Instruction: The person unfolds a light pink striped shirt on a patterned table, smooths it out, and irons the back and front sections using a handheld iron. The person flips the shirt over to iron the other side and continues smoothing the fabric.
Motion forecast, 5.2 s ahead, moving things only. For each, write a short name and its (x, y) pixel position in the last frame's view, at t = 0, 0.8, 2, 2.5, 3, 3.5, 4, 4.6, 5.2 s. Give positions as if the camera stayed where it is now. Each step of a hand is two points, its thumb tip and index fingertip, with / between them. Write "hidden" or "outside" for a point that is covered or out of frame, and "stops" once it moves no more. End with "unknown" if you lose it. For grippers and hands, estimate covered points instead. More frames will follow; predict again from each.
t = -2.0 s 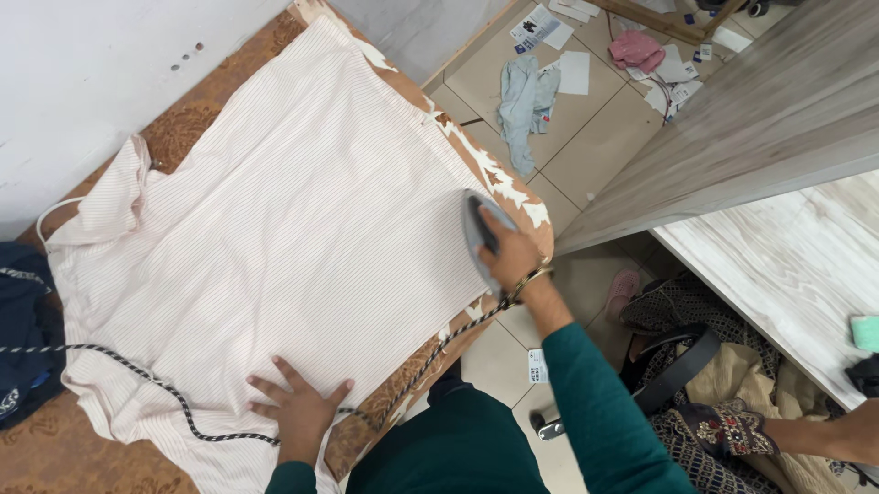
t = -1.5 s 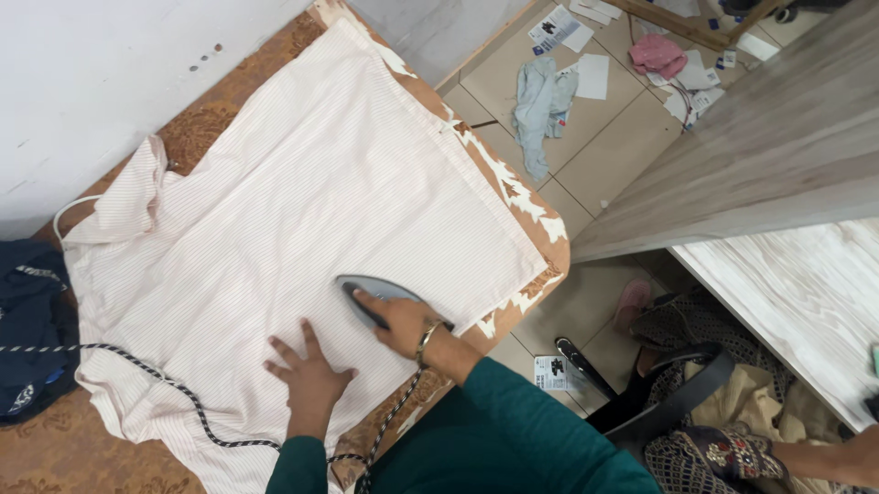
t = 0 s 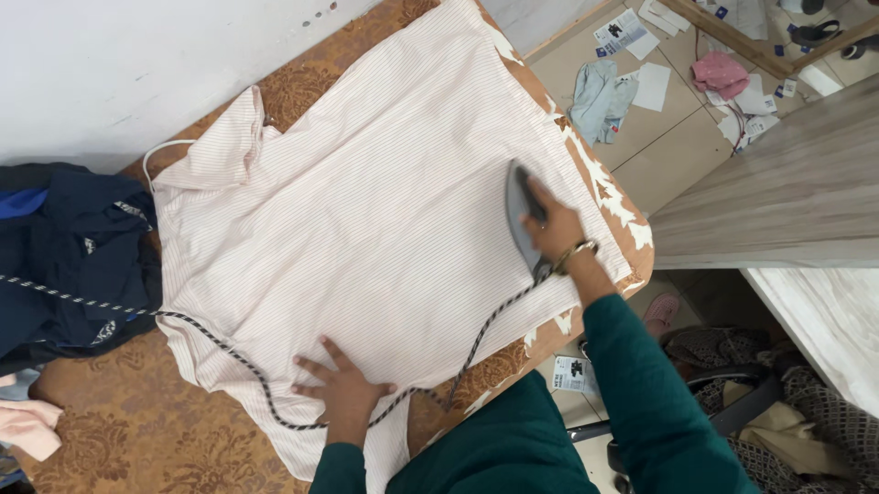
grey and black corded iron: (529, 217) (563, 190) (473, 229) (478, 225) (480, 226) (480, 233) (483, 223) (384, 240) (529, 180)
light pink striped shirt: (378, 244) (378, 244) (378, 244) (391, 215) (388, 200) stops
left hand: (399, 386)/(319, 343) (404, 334)/(358, 305) (336, 169)/(334, 163) (313, 117)/(303, 117) (326, 102)/(326, 80) (428, 92)/(429, 59) (370, 152)/(366, 132) (325, 258)/(299, 238) (327, 254)/(298, 231)
right hand: (523, 217)/(531, 175) (559, 195)/(567, 151) (473, 250)/(465, 207) (481, 254)/(475, 213) (483, 257)/(475, 215) (484, 265)/(475, 225) (484, 249)/(477, 205) (377, 272)/(364, 231) (525, 180)/(540, 139)

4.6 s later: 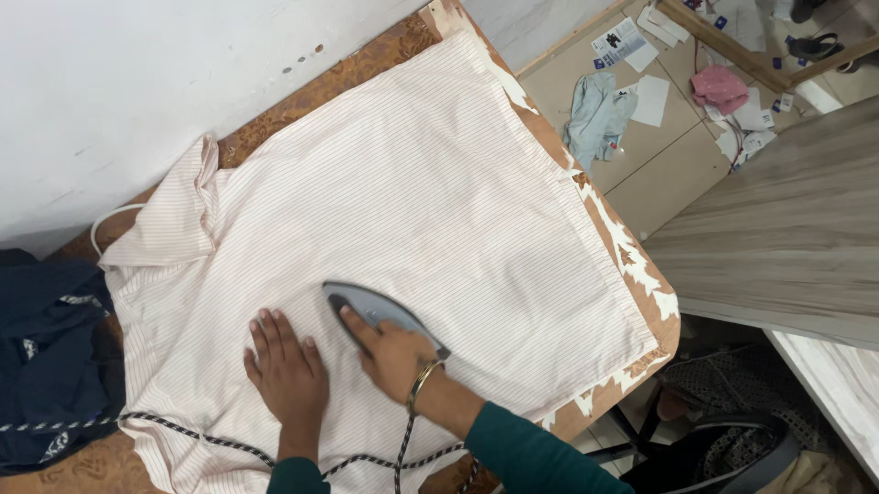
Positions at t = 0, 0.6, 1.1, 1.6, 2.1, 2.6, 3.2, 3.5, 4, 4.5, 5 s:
grey and black corded iron: (374, 318) (537, 249) (455, 254) (453, 243) (485, 250) (551, 230) (506, 221) (444, 205) (477, 126) (448, 97) (450, 95)
left hand: (306, 338)/(275, 313) (308, 333)/(274, 306) (357, 287)/(331, 260) (367, 281)/(337, 253) (369, 282)/(338, 254) (370, 288)/(338, 260) (369, 268)/(347, 234) (374, 242)/(337, 214) (375, 234)/(336, 205) (375, 229)/(338, 200) (375, 134)/(342, 100)
right hand: (365, 358)/(350, 307) (533, 249)/(551, 203) (453, 286)/(445, 233) (454, 266)/(448, 217) (473, 273)/(481, 225) (547, 234)/(564, 190) (508, 242)/(496, 190) (452, 227)/(424, 184) (480, 148)/(452, 95) (461, 105)/(425, 60) (469, 103)/(428, 68)

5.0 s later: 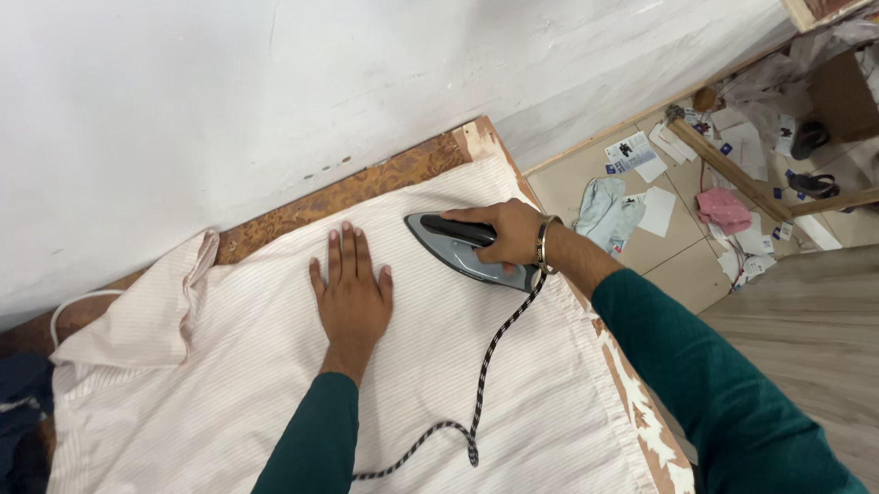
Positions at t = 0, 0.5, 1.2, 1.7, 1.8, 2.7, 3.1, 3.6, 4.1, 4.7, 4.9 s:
grey and black corded iron: (467, 246) (491, 202) (375, 284) (371, 296) (369, 296) outside outside (323, 492) (287, 492) (231, 409) (240, 397)
light pink striped shirt: (364, 357) (364, 357) (364, 357) (364, 357) (364, 357) (364, 357) (364, 357) (364, 357) (374, 423) (357, 417) (333, 444)
left hand: (385, 268)/(356, 231) (386, 266)/(349, 226) (220, 300)/(203, 276) outside outside outside outside/(185, 488) (181, 396)/(164, 365) (125, 364)/(116, 353) (68, 358)/(49, 351) (108, 394)/(95, 377)
right hand: (485, 258)/(448, 215) (495, 208)/(485, 155) (386, 290)/(359, 233) (378, 300)/(348, 247) (376, 312)/(343, 257) outside/(245, 493) outside/(283, 452) outside/(311, 447) outside/(280, 438) (230, 421)/(222, 359) (244, 408)/(232, 349)

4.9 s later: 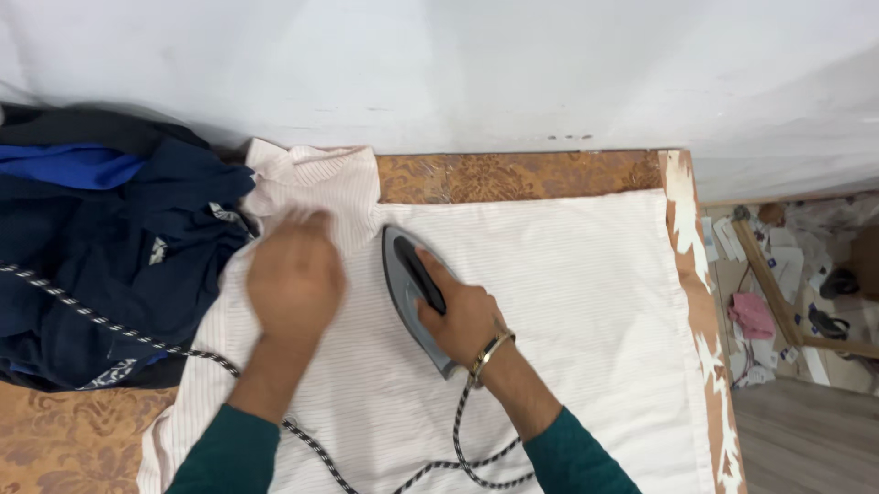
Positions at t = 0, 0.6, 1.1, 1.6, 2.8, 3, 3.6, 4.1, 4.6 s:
grey and black corded iron: (419, 294) (533, 266) (524, 323) (556, 318) (564, 319) (566, 312) (586, 311) (636, 295) (642, 290)
left hand: (324, 240)/(325, 218) (381, 263)/(357, 216) (426, 327)/(403, 283) stops
right hand: (421, 306)/(425, 246) (534, 264)/(549, 215) (522, 334)/(526, 273) (563, 333)/(577, 271) (574, 326)/(584, 269) (577, 322)/(587, 264) (593, 313)/(607, 260) (644, 297)/(667, 251) (643, 295)/(672, 245)

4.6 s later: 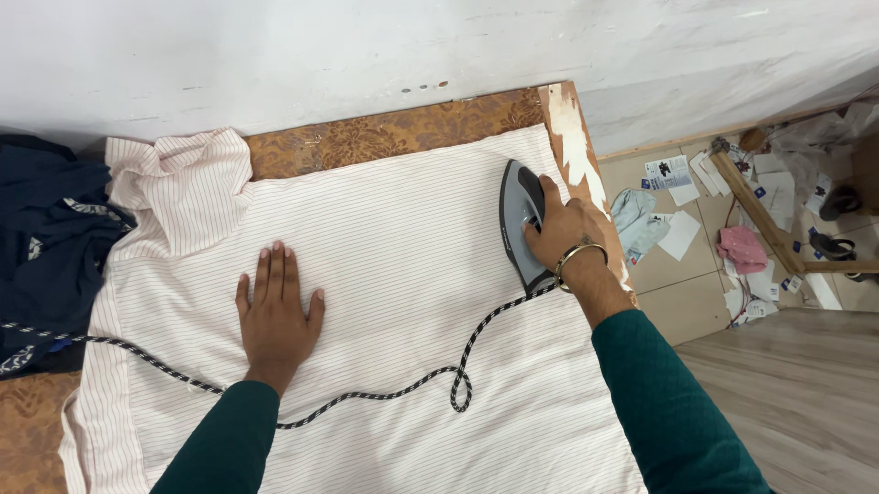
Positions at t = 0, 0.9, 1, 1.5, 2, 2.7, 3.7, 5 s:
grey and black corded iron: (526, 225) (514, 225) (502, 227) (408, 240) (342, 283) (269, 307) (346, 241) (339, 243)
left hand: (317, 291)/(287, 252) (315, 291)/(286, 252) (315, 292)/(285, 253) (312, 294)/(282, 255) (276, 310)/(259, 278) (288, 320)/(243, 294) (350, 224)/(324, 227) (331, 258)/(307, 232)
right hand: (526, 229)/(549, 176) (523, 242)/(526, 180) (509, 240)/(513, 180) (409, 249)/(402, 192) (330, 272)/(341, 240) (327, 258)/(327, 273) (435, 277)/(443, 235) (433, 277)/(443, 235)

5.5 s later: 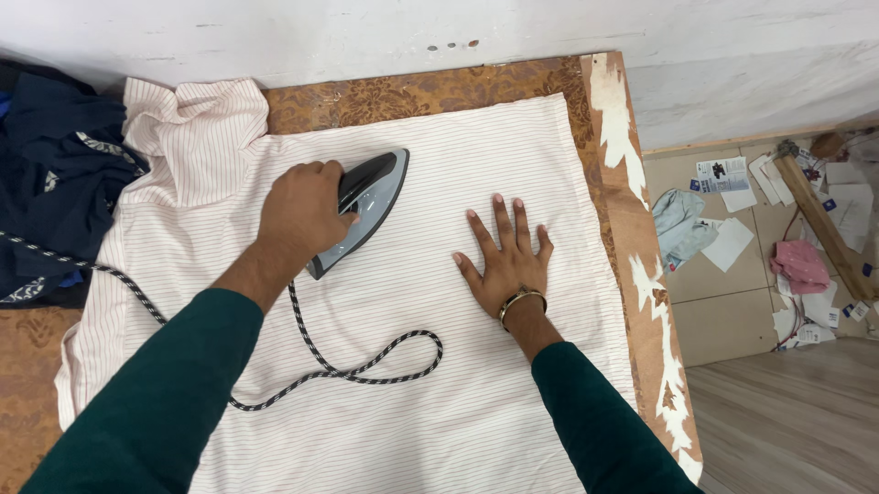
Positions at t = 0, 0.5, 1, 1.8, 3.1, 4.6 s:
grey and black corded iron: (360, 210) (355, 210) (335, 217) (383, 220) (571, 288) outside
left hand: (353, 224)/(332, 185) (353, 223)/(337, 176) (241, 271)/(224, 232) (252, 290)/(236, 243) (403, 476)/(411, 404) outside/(115, 474)
right hand: (456, 255)/(470, 213) (454, 255)/(469, 212) (459, 250)/(480, 213) (385, 236)/(395, 164) (574, 296)/(601, 241) outside/(254, 443)

